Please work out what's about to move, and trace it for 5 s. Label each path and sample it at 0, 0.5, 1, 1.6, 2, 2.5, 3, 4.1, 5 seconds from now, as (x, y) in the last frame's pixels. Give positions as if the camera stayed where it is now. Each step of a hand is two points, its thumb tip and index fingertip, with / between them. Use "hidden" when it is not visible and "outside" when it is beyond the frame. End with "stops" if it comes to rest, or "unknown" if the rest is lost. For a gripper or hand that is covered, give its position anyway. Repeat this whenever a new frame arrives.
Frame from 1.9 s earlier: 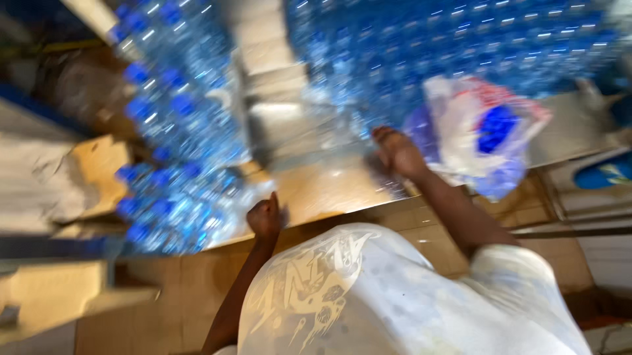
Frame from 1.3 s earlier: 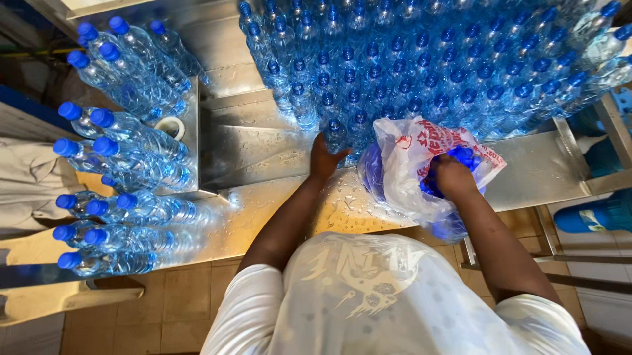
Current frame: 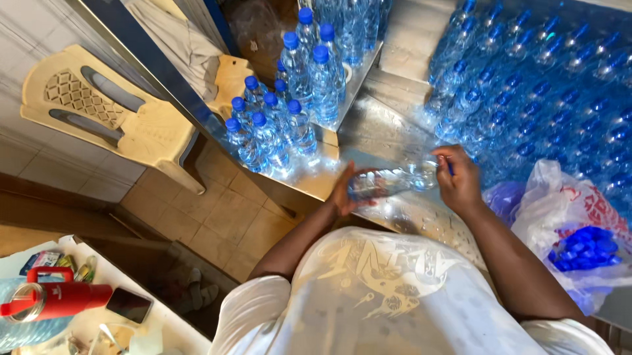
clear water bottle: (393, 180) (368, 174) (354, 186) (346, 163) (323, 142) stops
clear water bottle: hidden hidden hidden hidden hidden (499, 165) (482, 132) (404, 183) (360, 182)
blue bottle cap: (447, 168) (413, 169) (399, 182) (378, 145) (325, 118) (316, 114) stops
blue bottle cap: hidden hidden hidden hidden hidden hidden (576, 251) (424, 175) (403, 172)
left hand: (360, 170)/(376, 169) (326, 158)/(333, 172) (328, 167)/(336, 183) (339, 189)/(327, 168) (338, 159)/(309, 146) (401, 158)/(378, 145) (505, 141)/(479, 114) (408, 196)/(408, 168) (328, 173)/(333, 177)
right hand: (441, 163)/(434, 157) (403, 174)/(413, 163) (392, 189)/(400, 174) (379, 137)/(383, 168) (361, 147)/(372, 149) (568, 236)/(563, 235) (589, 251)/(576, 241) (409, 179)/(418, 179) (399, 165)/(397, 168)

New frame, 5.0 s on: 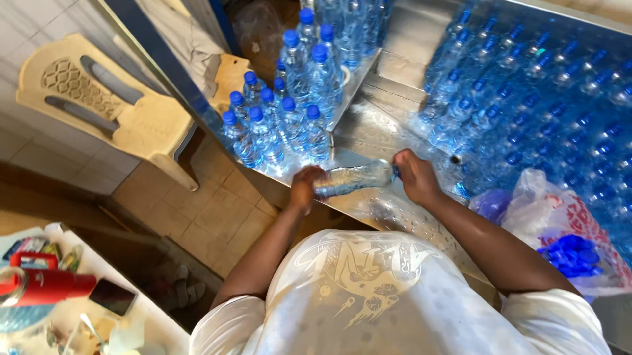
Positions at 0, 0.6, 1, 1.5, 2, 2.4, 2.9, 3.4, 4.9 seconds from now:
clear water bottle: (354, 178) (337, 182) (284, 151) (285, 146) stops
clear water bottle: hidden hidden hidden hidden (498, 166) (482, 164) (402, 190) (380, 177) (311, 185)
blue bottle cap: (396, 171) (371, 179) (279, 127) (277, 122) stops
blue bottle cap: hidden hidden hidden hidden hidden (570, 250) (495, 204) (425, 162) (347, 170)
left hand: (322, 168)/(327, 172) (323, 204)/(324, 188) (300, 162)/(272, 149) (326, 171)/(315, 187) (486, 185)/(485, 157) (498, 175)/(486, 154) (419, 204)/(410, 177) (348, 161)/(361, 165) (287, 182)/(289, 188)
right hand: (393, 164)/(390, 167) (361, 165)/(364, 186) (280, 142)/(283, 125) (619, 253)/(608, 250) (554, 248)/(549, 244) (570, 253)/(570, 244) (406, 181)/(410, 178) (423, 158)/(411, 153) (350, 160)/(355, 182)

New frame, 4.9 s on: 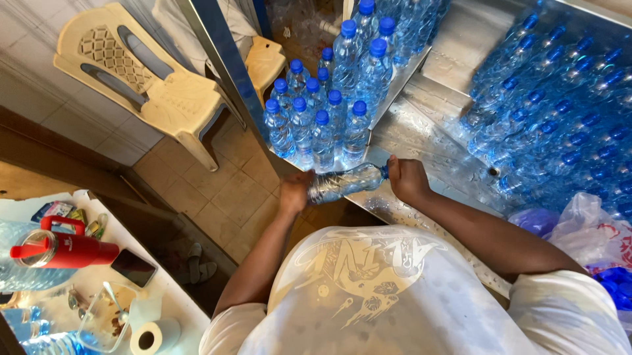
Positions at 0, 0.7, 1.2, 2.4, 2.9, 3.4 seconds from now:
clear water bottle: (345, 182) (295, 153) (300, 144) stops
clear water bottle: hidden hidden hidden (493, 156) (432, 198) (445, 196)
blue bottle cap: (385, 172) (334, 143) (295, 122) stops
blue bottle cap: hidden hidden hidden (562, 224) (442, 190) hidden
left hand: (321, 176)/(320, 183) (309, 163)/(286, 148) (327, 170)/(298, 160) (511, 169)/(494, 139) (448, 219)/(446, 181) (420, 176)/(424, 170)
right hand: (390, 162)/(392, 184) (288, 156)/(293, 136) (618, 241)/(628, 235) (547, 227)/(555, 220) (437, 194)/(441, 190) (496, 192)/(483, 189)

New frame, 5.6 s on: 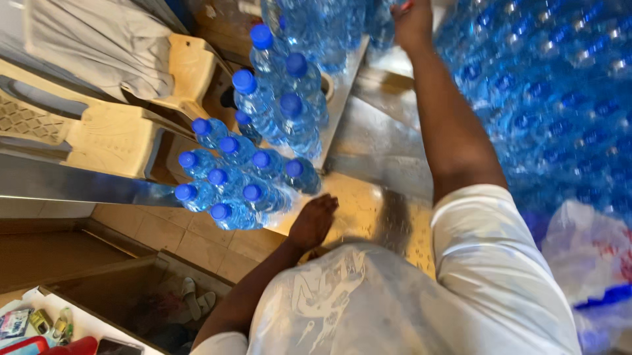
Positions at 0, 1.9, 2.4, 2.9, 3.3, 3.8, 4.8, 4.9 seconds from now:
clear water bottle: hidden hidden (434, 220) (433, 239) (446, 221) (435, 211) hidden hidden
blue bottle cap: hidden hidden (603, 306) (455, 247) (509, 243) (490, 217) hidden hidden

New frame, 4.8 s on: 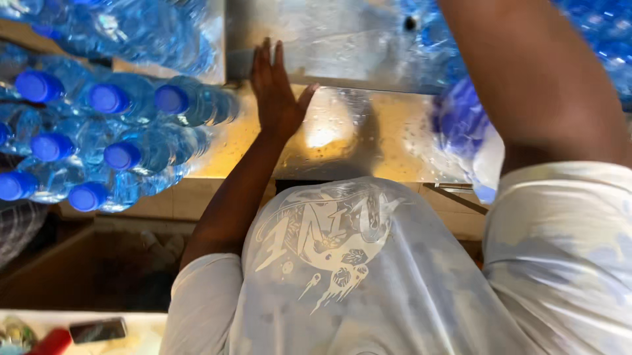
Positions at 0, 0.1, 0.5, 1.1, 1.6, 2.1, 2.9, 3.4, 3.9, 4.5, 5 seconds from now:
clear water bottle: hidden hidden hidden hidden hidden outside (377, 117) (390, 118) (363, 113) (354, 79) hidden
blue bottle cap: hidden hidden hidden hidden hidden (542, 155) (408, 118) (456, 121) (433, 108) hidden hidden
left hand: (321, 84)/(278, 42) (326, 91)/(289, 52) (329, 97)/(293, 58) (323, 82)/(295, 44) unknown

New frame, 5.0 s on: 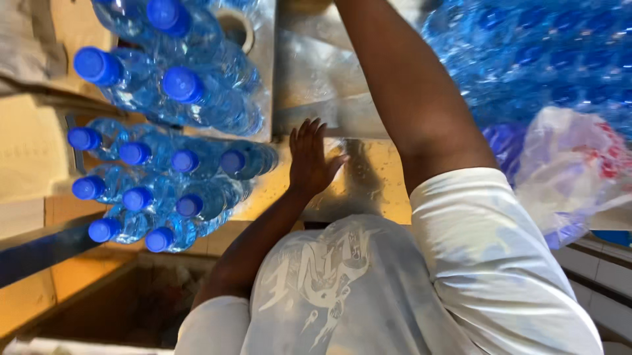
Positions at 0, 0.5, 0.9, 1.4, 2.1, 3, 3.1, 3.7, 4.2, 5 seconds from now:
clear water bottle: hidden hidden hidden hidden hidden outside outside (426, 173) (435, 179) (415, 178)
blue bottle cap: hidden hidden hidden hidden (616, 192) (592, 242) (572, 236) (444, 161) (447, 169) (451, 181)
left hand: (353, 160)/(327, 124) (354, 160)/(331, 125) (356, 162)/(326, 131) (370, 152)/(346, 121) (364, 149)/(339, 122) outside outside (437, 196)/(440, 152) (442, 198)/(448, 164) (409, 203)/(423, 168)

